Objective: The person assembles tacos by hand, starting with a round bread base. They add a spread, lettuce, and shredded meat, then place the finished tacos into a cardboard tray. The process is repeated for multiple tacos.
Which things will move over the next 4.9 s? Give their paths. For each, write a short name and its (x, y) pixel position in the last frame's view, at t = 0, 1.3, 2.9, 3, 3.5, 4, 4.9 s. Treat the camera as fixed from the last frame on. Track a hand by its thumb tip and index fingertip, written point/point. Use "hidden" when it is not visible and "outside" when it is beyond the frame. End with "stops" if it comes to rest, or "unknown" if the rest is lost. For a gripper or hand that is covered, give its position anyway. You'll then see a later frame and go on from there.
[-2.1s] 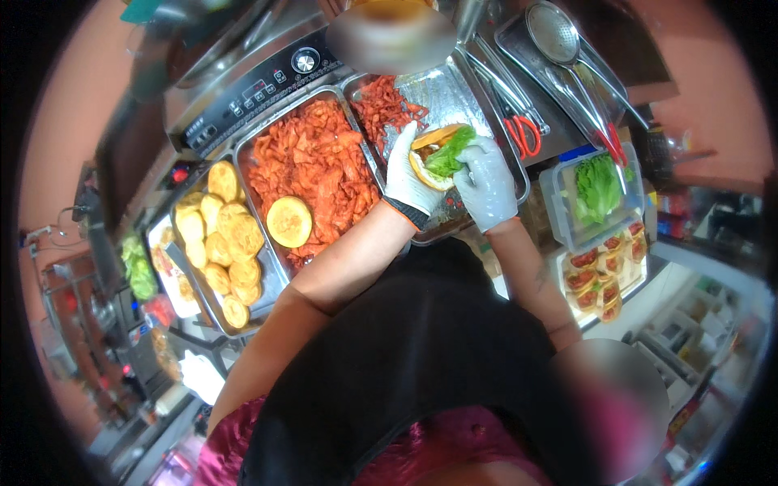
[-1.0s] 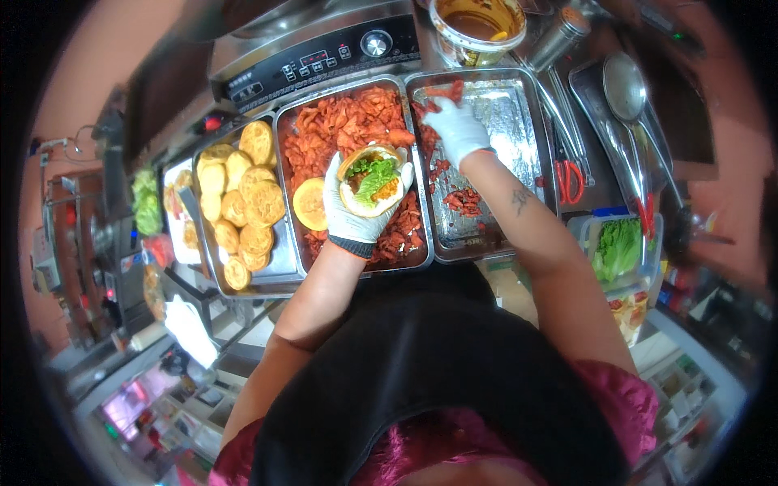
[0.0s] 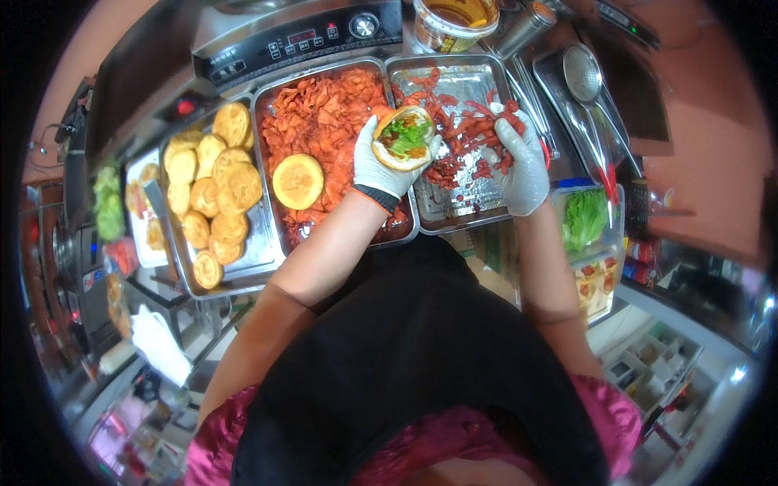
round bread bun: (405, 139) (423, 143) (521, 249) (531, 257) (581, 300) (585, 348) (576, 344)
brown paper wrapper: hidden hidden hidden hidden (620, 326) (611, 307) (580, 312)
handful of shredded meat: (507, 124) (422, 139) hidden hidden (587, 304) hidden hidden
left hand: (377, 117)/(408, 109) (403, 118)/(436, 109) (525, 220)/(543, 229) (534, 221)/(551, 234) (599, 271)/(591, 292) (597, 307)/(597, 302) (567, 301)/(565, 300)
right hand: (502, 123)/(497, 107) (436, 162)/(426, 141) (516, 260)/(536, 238) (521, 269)/(543, 245) (575, 302)/(592, 290) (589, 352)/(589, 348) (582, 355)/(580, 341)

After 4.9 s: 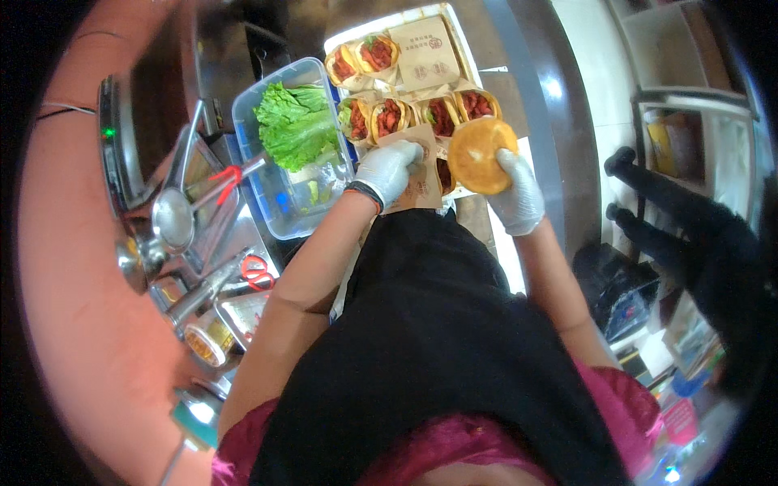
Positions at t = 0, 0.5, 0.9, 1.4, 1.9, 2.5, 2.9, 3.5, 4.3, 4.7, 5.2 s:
round bread bun: (483, 156) (477, 192) (484, 198) (512, 212) (475, 168) (460, 169) (458, 178) stops
round bread bun: (329, 404) (329, 404) (329, 404) (329, 404) (329, 404) (329, 404) (329, 404) (329, 404) (327, 401) (322, 413) (308, 413)
brown paper wrapper: (413, 168) (422, 172) (439, 177) (489, 189) (464, 155) (454, 150) (449, 155) (458, 148) hidden hidden hidden
handful of shredded meat: hidden hidden hidden (506, 185) (487, 175) (467, 164) (454, 158) (463, 155) hidden hidden hidden
left hand: (411, 161)/(413, 159) (418, 176)/(419, 171) (424, 181)/(431, 175) (468, 208)/(469, 198) (399, 228)/(400, 215) (391, 235)/(392, 222) (392, 238)/(393, 224) (368, 300)/(363, 289) (337, 393)/(313, 400) (323, 412)/(323, 407) (316, 416)/(311, 409)
right hand: (503, 150)/(485, 130) (469, 172)/(465, 144) (454, 188)/(475, 140) (490, 189)/(505, 173) (460, 152)/(477, 140) (456, 159)/(470, 148) (452, 169)/(460, 138) (468, 170)/(477, 139) (315, 324)/(295, 322) (337, 407)/(322, 393) (308, 405)/(301, 400)

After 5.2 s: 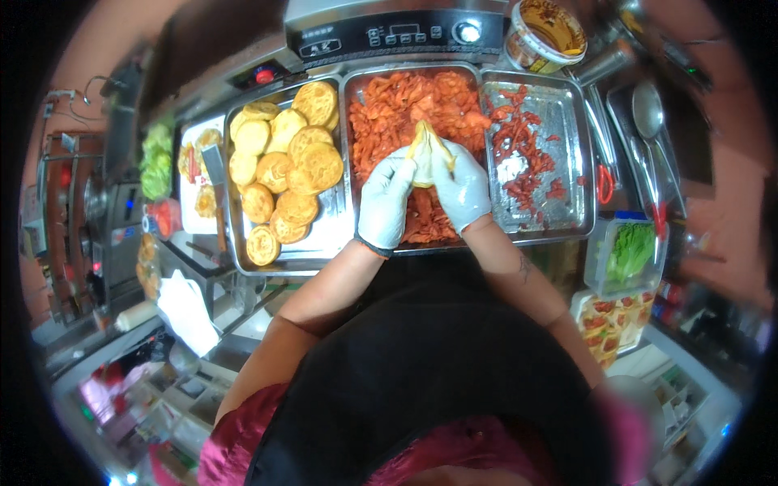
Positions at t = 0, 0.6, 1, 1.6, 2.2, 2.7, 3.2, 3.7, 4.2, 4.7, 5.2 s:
round bread bun: (425, 156) (545, 138) (528, 109) (511, 86) (509, 71) (516, 89) (510, 98) (484, 138) (512, 146) (557, 160) (581, 170)
orange sauce brush: hidden (571, 50) (571, 50) (594, 37) (550, 98) (553, 90) (574, 49) hidden hidden hidden hidden
small pale lettuce piece: hidden hidden hidden hidden hidden hidden hidden (607, 244) (596, 250) (620, 235) (539, 163)
left hand: (411, 165)/(419, 156) (480, 102)/(518, 119) (473, 91)/(503, 94) (467, 84)/(492, 74) (463, 59)/(494, 55) (474, 79)/(500, 70) (460, 85)/(484, 79) (446, 112)/(469, 117) (483, 110)/(500, 121) (516, 124)/(534, 135) (535, 130)/(549, 136)
right hand: (434, 158)/(435, 139) (517, 146)/(516, 123) (559, 90)/(572, 68) (608, 41)/(602, 31) (570, 113)/(571, 98) (566, 104)/(575, 88) (571, 52)/(572, 41) (622, 258)/(631, 250) (597, 257)/(601, 253) (621, 240)/(624, 238) (561, 179)/(558, 166)

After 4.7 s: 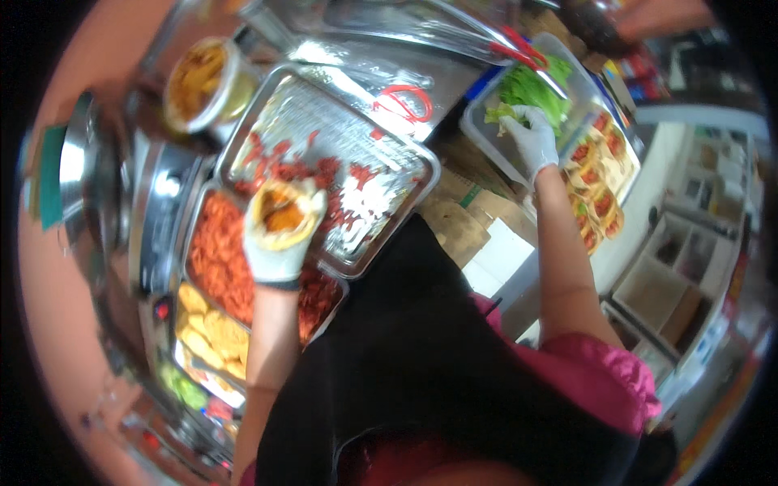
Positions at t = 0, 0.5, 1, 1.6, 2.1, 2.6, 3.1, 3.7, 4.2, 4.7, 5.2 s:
round bread bun: (282, 215) (303, 206) (256, 244) (254, 282) (252, 290) (255, 282) (270, 223) (273, 218) (268, 227) (275, 222) (274, 230)
small pale lettuce piece: (501, 114) (299, 206) (262, 228) (263, 271) (263, 282) (262, 269) (277, 219) (278, 217) (267, 224) (269, 220) hidden
handful of shredded meat: (292, 168) (292, 168) (292, 168) (279, 178) (297, 191) (309, 192) (303, 158) (263, 254) (251, 260) (262, 235) (271, 230)
left hand: (257, 196)/(278, 181) (266, 187)/(280, 175) (223, 229)/(226, 227) (222, 273)/(224, 263) (221, 280)/(219, 273) (223, 275)/(224, 264) (241, 223)/(251, 200) (246, 219)/(253, 192) (241, 223)/(249, 198) (246, 219)/(256, 189) (247, 224)/(252, 202)
right hand: (504, 121)/(508, 112) (311, 213)/(298, 204) (361, 173)/(355, 137) (265, 178)/(251, 142) (306, 201)/(274, 174) (308, 193)/(295, 187) (290, 128)/(283, 131) (265, 253)/(245, 240) (263, 254)/(248, 248) (273, 256)/(254, 231) (282, 257)/(264, 243)

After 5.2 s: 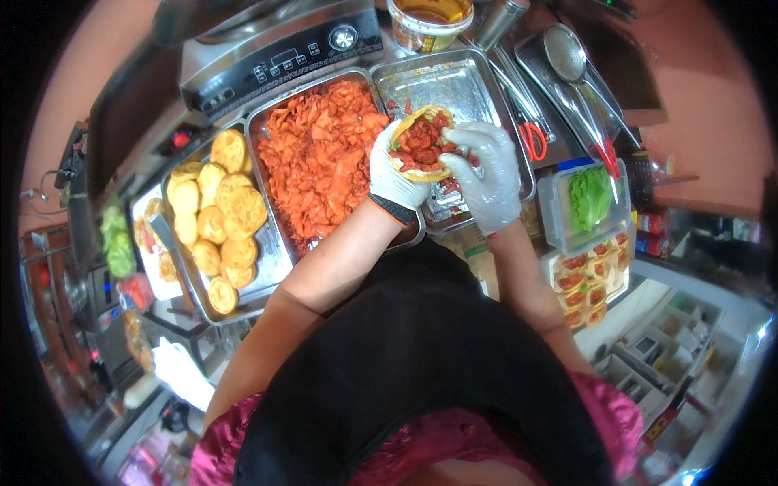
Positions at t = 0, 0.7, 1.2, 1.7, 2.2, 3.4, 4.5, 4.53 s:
round bread bun: (423, 143) (432, 153) (411, 154) (420, 173) (483, 238) (616, 330) (603, 349) (601, 351)
brown paper wrapper: hidden hidden hidden hidden hidden (621, 283) (606, 273) (608, 274)
handful of shredded meat: (424, 141) (432, 149) (411, 151) (418, 171) (487, 234) (622, 330) (607, 351) (605, 352)
left hand: (398, 122)/(432, 109) (412, 127)/(441, 117) (376, 120)/(400, 112) (399, 135)/(413, 118) (484, 189)/(501, 199) (618, 286)/(616, 280) (604, 280)/(602, 278) (606, 280)/(603, 278)
right hand: (444, 162)/(452, 139) (461, 129)/(456, 110) (432, 128)/(418, 116) (411, 159)/(413, 133) (471, 233)/(483, 214) (619, 333)/(622, 325) (609, 354)/(603, 347) (608, 355)/(602, 349)

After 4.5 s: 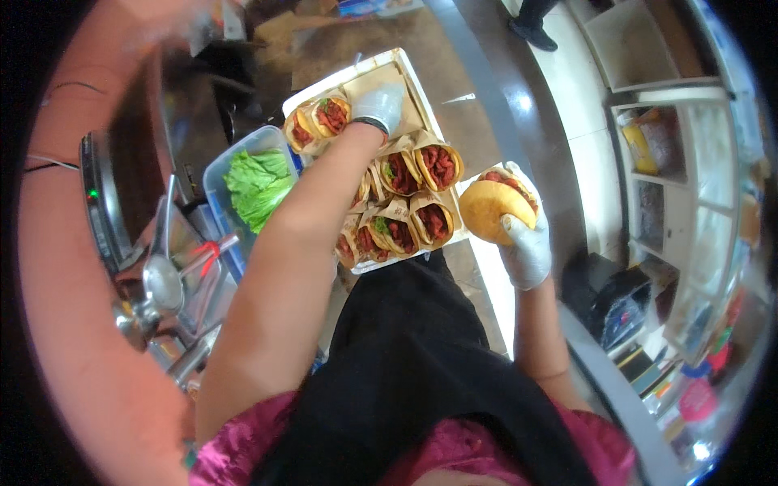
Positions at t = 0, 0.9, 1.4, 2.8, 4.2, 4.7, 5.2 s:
round bread bun: (498, 208) (429, 209) (437, 208) (426, 214) (456, 203) stops
brown paper wrapper: (383, 95) (386, 228) (390, 227) (414, 202) (451, 195) stops
handful of shredded meat: (509, 186) hidden hidden (430, 212) (457, 202) stops
left hand: (392, 100)/(393, 99) (386, 221)/(385, 222) (382, 221)/(381, 221) (397, 240)/(398, 237) (418, 256)/(422, 236) stops
right hand: (505, 216)/(506, 170) (438, 206)/(440, 176) (449, 206)/(451, 173) (409, 233)/(435, 190) (455, 223)/(459, 191) (452, 225)/(463, 199) (460, 207)/(468, 196)

